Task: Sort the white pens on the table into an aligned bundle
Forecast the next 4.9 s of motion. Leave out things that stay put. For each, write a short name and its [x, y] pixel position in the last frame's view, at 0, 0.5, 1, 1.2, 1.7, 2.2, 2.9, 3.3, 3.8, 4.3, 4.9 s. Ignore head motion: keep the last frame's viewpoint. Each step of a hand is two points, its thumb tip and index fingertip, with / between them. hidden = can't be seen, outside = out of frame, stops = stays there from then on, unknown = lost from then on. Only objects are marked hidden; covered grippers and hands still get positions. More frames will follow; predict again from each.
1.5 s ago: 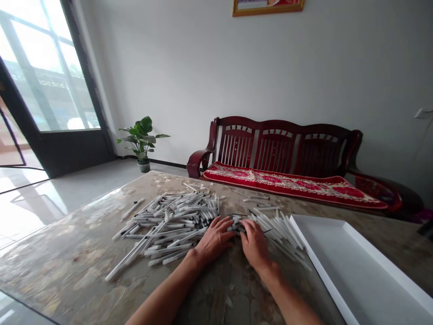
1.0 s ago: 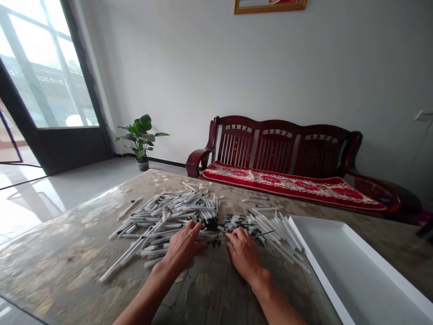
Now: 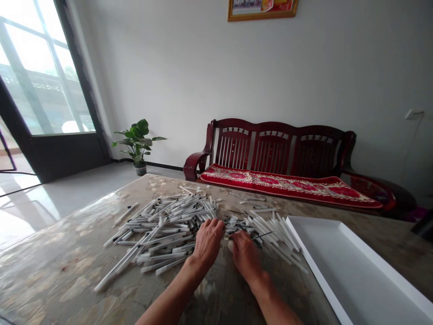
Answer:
white pen: hidden [233, 237] [237, 237] [237, 236] [235, 236] [230, 229] [230, 228] [229, 228] stops
left hand: [221, 232]/[222, 233] [230, 240]/[231, 240] [231, 240]/[234, 240] [231, 239]/[233, 239] [231, 238]/[232, 238] [228, 226]/[227, 224] [227, 224]/[226, 225] [227, 225]/[226, 226] [228, 225]/[226, 225] [227, 224]/[226, 225] [225, 222]/[223, 225]
right hand: [235, 241]/[227, 240] [243, 229]/[247, 244] [245, 234]/[244, 239] [246, 233]/[244, 236] [245, 233]/[244, 238] [250, 229]/[248, 234] [250, 228]/[246, 232] [249, 229]/[247, 232] [249, 228]/[247, 236] [248, 229]/[246, 233] [249, 230]/[246, 228]

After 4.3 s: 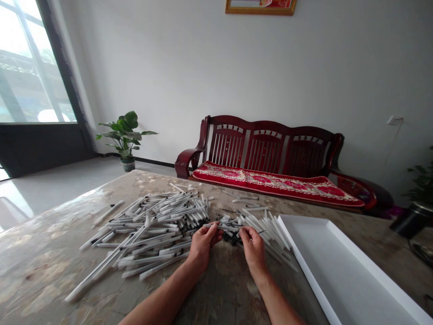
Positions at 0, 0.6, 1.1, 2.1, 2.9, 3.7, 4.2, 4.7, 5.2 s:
white pen: [221, 227] [218, 226] [219, 226] [214, 224] [205, 222] hidden hidden hidden hidden
white pen: hidden hidden hidden hidden hidden hidden [216, 229] [227, 236] [224, 229]
left hand: [219, 224]/[217, 225] [217, 222]/[215, 225] [217, 222]/[215, 225] [216, 223]/[213, 222] [205, 224]/[208, 219] [194, 227]/[200, 224] [218, 230]/[218, 228] [229, 242]/[230, 235] [223, 227]/[222, 225]
right hand: [241, 228]/[238, 232] [241, 229]/[238, 227] [241, 229]/[239, 229] [269, 226]/[268, 225] [263, 226]/[261, 225] [264, 231]/[257, 226] [240, 235]/[236, 231] [232, 238]/[230, 238] [243, 229]/[241, 231]

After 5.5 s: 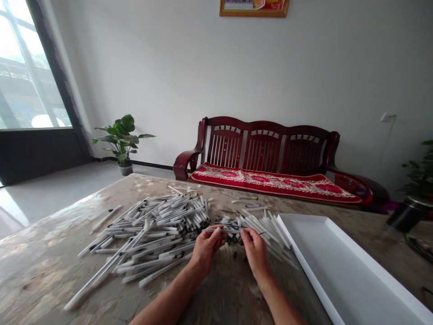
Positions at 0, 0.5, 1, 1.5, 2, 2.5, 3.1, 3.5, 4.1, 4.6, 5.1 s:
white pen: [224, 231] [221, 229] [222, 229] [222, 229] [220, 228] [220, 227] [208, 222] [213, 224] [208, 226] hidden hidden
left hand: [222, 229]/[221, 228] [220, 228]/[218, 227] [221, 228]/[218, 227] [221, 227]/[218, 227] [220, 225]/[217, 226] [220, 225]/[217, 226] [210, 218]/[207, 222] [214, 222]/[211, 224] [212, 229]/[213, 224] [204, 237]/[203, 231] [207, 237]/[202, 233]
right hand: [242, 229]/[239, 236] [240, 230]/[238, 229] [242, 228]/[239, 231] [242, 228]/[239, 234] [241, 229]/[239, 229] [244, 229]/[240, 228] [262, 226]/[259, 228] [254, 228]/[251, 227] [255, 226]/[254, 226] [263, 227]/[261, 223] [253, 231]/[246, 226]

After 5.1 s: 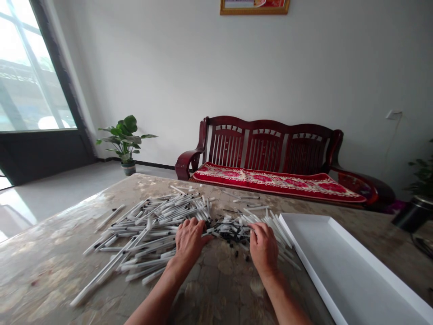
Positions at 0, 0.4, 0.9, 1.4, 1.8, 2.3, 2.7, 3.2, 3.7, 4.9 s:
left hand: [208, 236]/[204, 232] [203, 240]/[202, 237] [210, 237]/[210, 236] [227, 233]/[228, 232] [222, 225]/[221, 227] [222, 224]/[220, 227] [222, 225]/[220, 226] stops
right hand: [255, 231]/[247, 226] [250, 233]/[242, 229] [242, 234]/[236, 231] [245, 229]/[243, 229] [241, 229]/[238, 233] [239, 230]/[238, 229] [240, 229]/[239, 230] [241, 229]/[238, 228] [242, 227]/[238, 231] [243, 227]/[240, 233]

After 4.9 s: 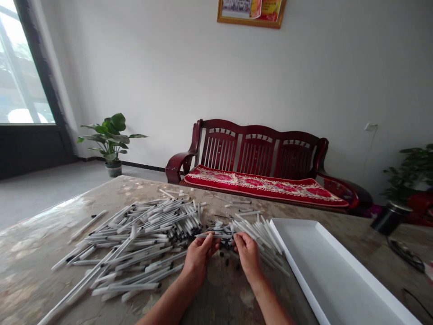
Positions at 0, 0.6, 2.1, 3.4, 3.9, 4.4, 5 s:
left hand: [214, 235]/[211, 235] [211, 231]/[208, 233] [211, 231]/[210, 234] [190, 237]/[195, 232] [193, 234]/[194, 230] [197, 230]/[194, 233] [226, 253]/[224, 256]
right hand: [234, 234]/[231, 240] [234, 237]/[231, 235] [238, 241]/[235, 237] [262, 236]/[260, 230] [255, 238]/[249, 235] [253, 238]/[246, 236] [223, 254]/[217, 246]

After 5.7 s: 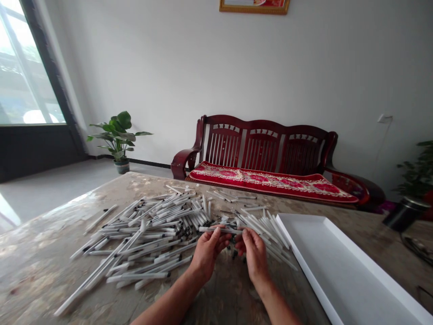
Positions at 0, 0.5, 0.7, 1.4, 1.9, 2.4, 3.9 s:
white pen: [221, 230] [217, 229] [217, 230] [216, 229] [217, 228] [214, 227] [213, 225]
left hand: [223, 227]/[222, 228] [219, 226]/[217, 229] [220, 226]/[218, 230] [219, 225]/[217, 229] [220, 226]/[218, 230] [216, 225]/[214, 230] [210, 220]/[213, 222]
right hand: [244, 229]/[239, 233] [238, 233]/[237, 232] [239, 231]/[237, 238] [239, 231]/[236, 234] [238, 232]/[234, 238] stops

